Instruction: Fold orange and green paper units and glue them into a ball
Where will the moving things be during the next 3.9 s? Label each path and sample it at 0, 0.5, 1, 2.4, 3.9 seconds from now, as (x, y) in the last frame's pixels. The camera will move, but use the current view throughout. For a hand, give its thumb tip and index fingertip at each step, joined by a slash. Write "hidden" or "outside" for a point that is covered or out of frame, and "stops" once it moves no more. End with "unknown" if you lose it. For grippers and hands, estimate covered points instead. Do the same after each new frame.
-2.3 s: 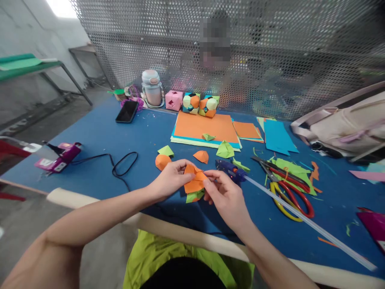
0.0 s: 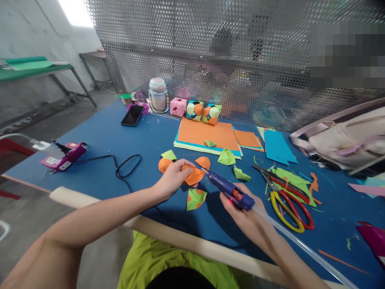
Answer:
folded orange paper unit: (194, 175) (192, 177) (192, 181) (193, 180) (199, 192)
blue hot glue gun: (230, 192) (214, 193) (212, 193) (220, 196) (237, 177)
left hand: (196, 168)/(196, 168) (192, 167)/(196, 169) (193, 168)/(197, 173) (192, 167)/(192, 174) (200, 181)/(202, 183)
right hand: (222, 195)/(224, 194) (216, 199)/(215, 198) (216, 198)/(216, 201) (220, 200)/(222, 203) (210, 182)/(205, 185)

